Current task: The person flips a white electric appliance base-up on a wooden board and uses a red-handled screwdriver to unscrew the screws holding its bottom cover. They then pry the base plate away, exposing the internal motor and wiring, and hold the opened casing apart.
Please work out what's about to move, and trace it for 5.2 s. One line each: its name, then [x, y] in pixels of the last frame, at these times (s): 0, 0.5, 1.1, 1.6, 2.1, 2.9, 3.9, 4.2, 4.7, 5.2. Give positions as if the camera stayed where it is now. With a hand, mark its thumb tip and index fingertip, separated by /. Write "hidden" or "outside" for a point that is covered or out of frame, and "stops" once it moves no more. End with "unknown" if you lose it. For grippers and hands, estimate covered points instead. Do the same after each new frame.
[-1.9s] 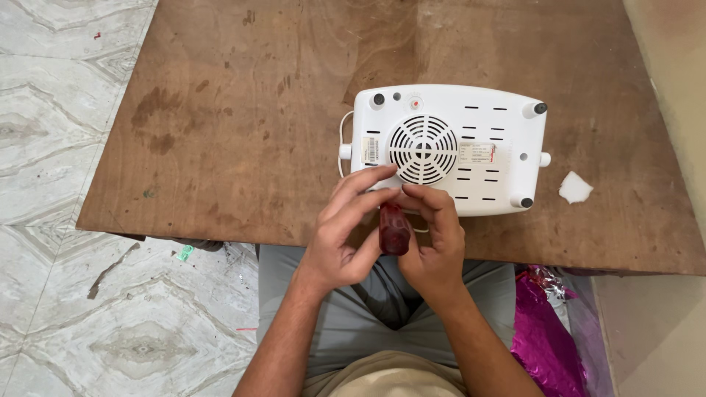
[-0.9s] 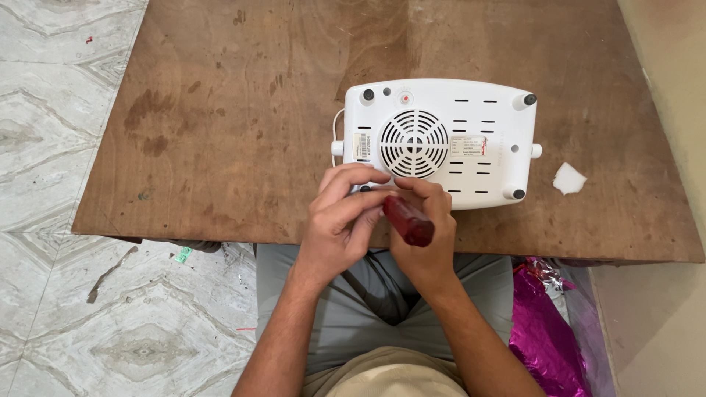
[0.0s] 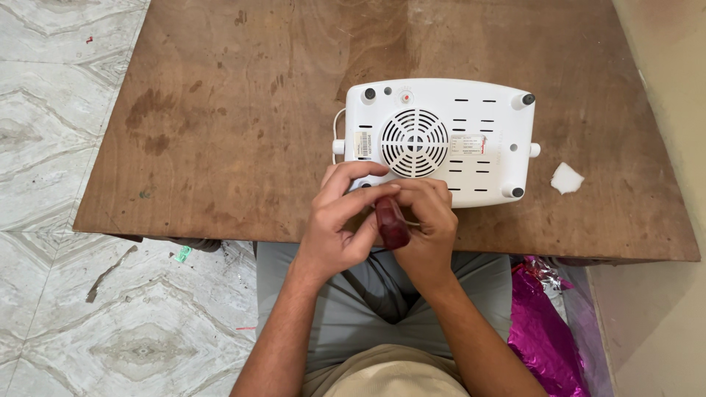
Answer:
red-handled screwdriver: [390, 219] [396, 223] [399, 213] [406, 223] [582, 187] outside outside outside outside outside
left hand: [378, 214]/[392, 188] [388, 206]/[377, 198] [382, 206]/[384, 193] [403, 234]/[385, 195] [430, 226]/[403, 155] [661, 14]/outside outside outside outside outside
right hand: [379, 205]/[384, 196] [385, 206]/[390, 192] [385, 207]/[387, 187] [392, 216]/[395, 199] [492, 181]/[501, 161] outside outside outside outside outside

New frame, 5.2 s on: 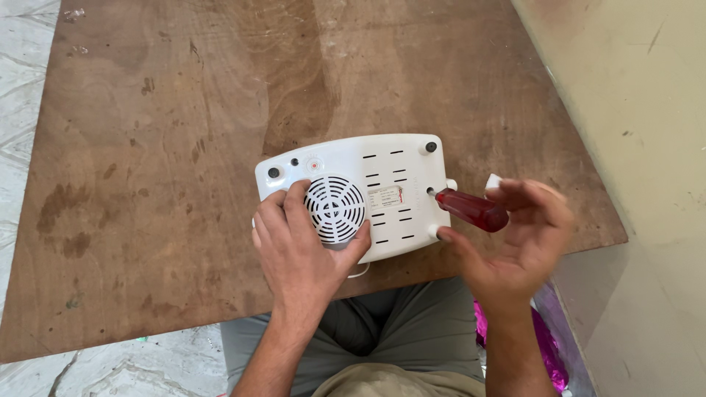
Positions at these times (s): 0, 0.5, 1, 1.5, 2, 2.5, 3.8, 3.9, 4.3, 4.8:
red-handled screwdriver: [469, 207] [450, 218] [447, 220] [433, 209] [429, 193] [421, 186] [434, 216] [427, 213] [401, 212] [391, 214]
left hand: [363, 226]/[302, 183] [353, 237]/[290, 193] [353, 239]/[294, 198] [349, 229]/[294, 191] [346, 216]/[297, 181] [344, 211]/[297, 175] [324, 267]/[270, 234] [319, 265]/[267, 232] [306, 262]/[252, 229] [298, 264]/[247, 235]
right hand: [443, 229]/[522, 193] [461, 231]/[490, 220] [449, 233]/[488, 230] [447, 226]/[469, 215] [435, 200]/[464, 201] [427, 192]/[453, 191] [445, 219]/[465, 216] [441, 217]/[460, 216] [405, 225]/[433, 213] [405, 232]/[420, 214]

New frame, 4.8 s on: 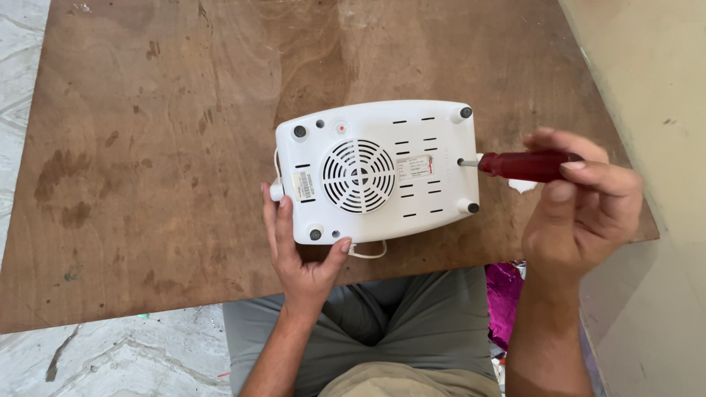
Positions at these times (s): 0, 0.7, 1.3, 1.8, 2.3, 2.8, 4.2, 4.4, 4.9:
red-handled screwdriver: [520, 165] [524, 197] [523, 229] [516, 232] [517, 218] [515, 218] [518, 215] [512, 218] [510, 219]
left hand: [350, 240]/[286, 196] [344, 263]/[278, 219] [341, 281]/[272, 238] [335, 286]/[266, 243] [335, 287]/[266, 245] [335, 289]/[265, 247] [336, 293]/[268, 254] [334, 293]/[267, 252] [330, 292]/[263, 252]
right hand: [553, 191]/[569, 167] [554, 232]/[585, 201] [547, 262]/[600, 221] [554, 263]/[594, 209] [510, 230]/[541, 200] [484, 217]/[517, 195] [455, 215]/[462, 207] stops

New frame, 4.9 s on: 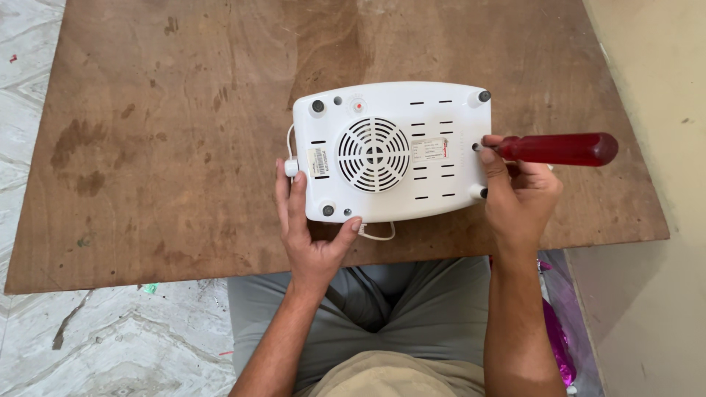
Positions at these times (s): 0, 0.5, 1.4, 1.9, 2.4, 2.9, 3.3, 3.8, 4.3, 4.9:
right hand: [483, 148]/[490, 139] [484, 147]/[491, 140] [475, 149]/[491, 136] [479, 152]/[486, 135] [476, 150]/[479, 138] [470, 149]/[481, 144] [467, 153]/[486, 138] [477, 159]/[488, 138] [484, 152]/[490, 139] [479, 152]/[484, 139]

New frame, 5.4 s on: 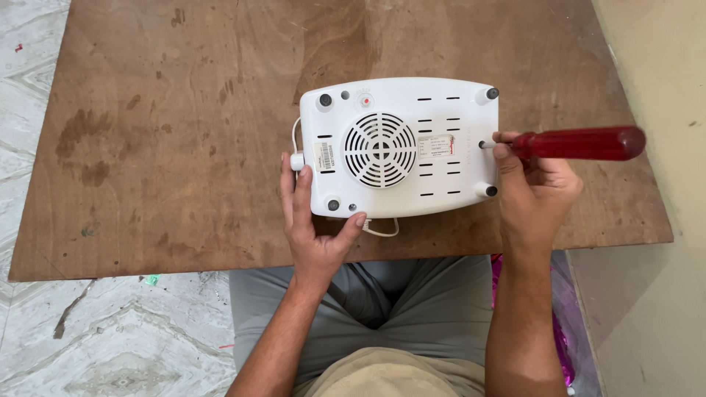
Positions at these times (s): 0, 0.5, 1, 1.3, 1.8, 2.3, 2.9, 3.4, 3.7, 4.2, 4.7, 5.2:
red-handled screwdriver: [563, 143] [538, 150] [548, 148] [552, 149] [580, 161] [490, 165] [219, 81] [203, 96] [199, 86] [213, 96] [83, 147] [54, 170]
left hand: [365, 214]/[306, 165] [352, 218]/[292, 171] [353, 217]/[295, 168] [358, 214]/[301, 166] [348, 223]/[285, 175] [289, 268]/[212, 217] [222, 272]/[131, 218] [231, 267]/[144, 211] [227, 267]/[138, 213] [233, 267]/[147, 212] [246, 279]/[160, 224] [247, 288]/[163, 231]
right hand: [498, 145]/[507, 139] [483, 153]/[494, 139] [490, 153]/[497, 142] [489, 146]/[505, 138] [512, 159]/[517, 144] [405, 176]/[409, 162] [169, 119]/[174, 100] [166, 125]/[181, 112] [163, 123]/[181, 110] [183, 126]/[194, 117] [82, 171]/[105, 102] [71, 180]/[40, 115]

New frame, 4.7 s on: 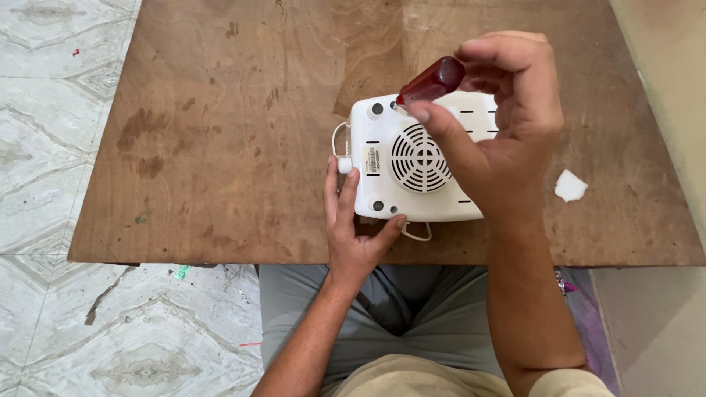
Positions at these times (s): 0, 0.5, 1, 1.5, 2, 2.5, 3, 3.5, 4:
red-handled screwdriver: [428, 85] [427, 94] [435, 92] [456, 99] [468, 97] [467, 91] [467, 83] [473, 81] [479, 78]
left hand: [404, 217]/[354, 168] [406, 224]/[356, 173] [408, 220]/[359, 170] [417, 229]/[369, 176] [423, 226]/[378, 175] [422, 222]/[378, 171] [423, 214]/[379, 165] [428, 215]/[384, 164] [429, 212]/[387, 161]
right hand: [412, 102]/[465, 57] [436, 100]/[441, 61] [425, 80]/[446, 59] [448, 104]/[471, 68] [481, 105]/[486, 78] [489, 99]/[491, 60] [493, 80]/[495, 45] [475, 88]/[489, 42] [485, 85]/[497, 32]

